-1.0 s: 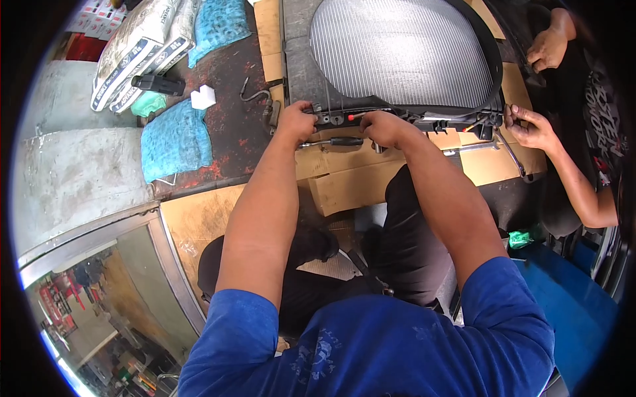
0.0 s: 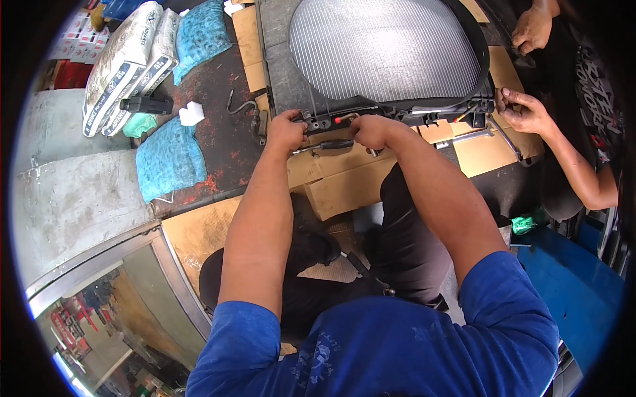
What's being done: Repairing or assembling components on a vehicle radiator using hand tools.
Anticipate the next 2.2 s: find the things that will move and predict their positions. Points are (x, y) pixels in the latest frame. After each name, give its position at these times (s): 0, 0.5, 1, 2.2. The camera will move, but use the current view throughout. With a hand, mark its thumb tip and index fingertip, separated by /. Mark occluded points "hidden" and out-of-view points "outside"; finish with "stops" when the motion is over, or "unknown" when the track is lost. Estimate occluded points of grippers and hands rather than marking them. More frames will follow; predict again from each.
small dark metal mounting bracket: (316, 124) (315, 129) (319, 122) (322, 138)
left hand: (304, 124)/(301, 112) (303, 128)/(299, 117) (310, 125)/(305, 117) (324, 136)/(321, 134)
right hand: (360, 137)/(352, 136) (360, 144)/(352, 143) (359, 140)/(353, 141) (353, 147)/(332, 124)

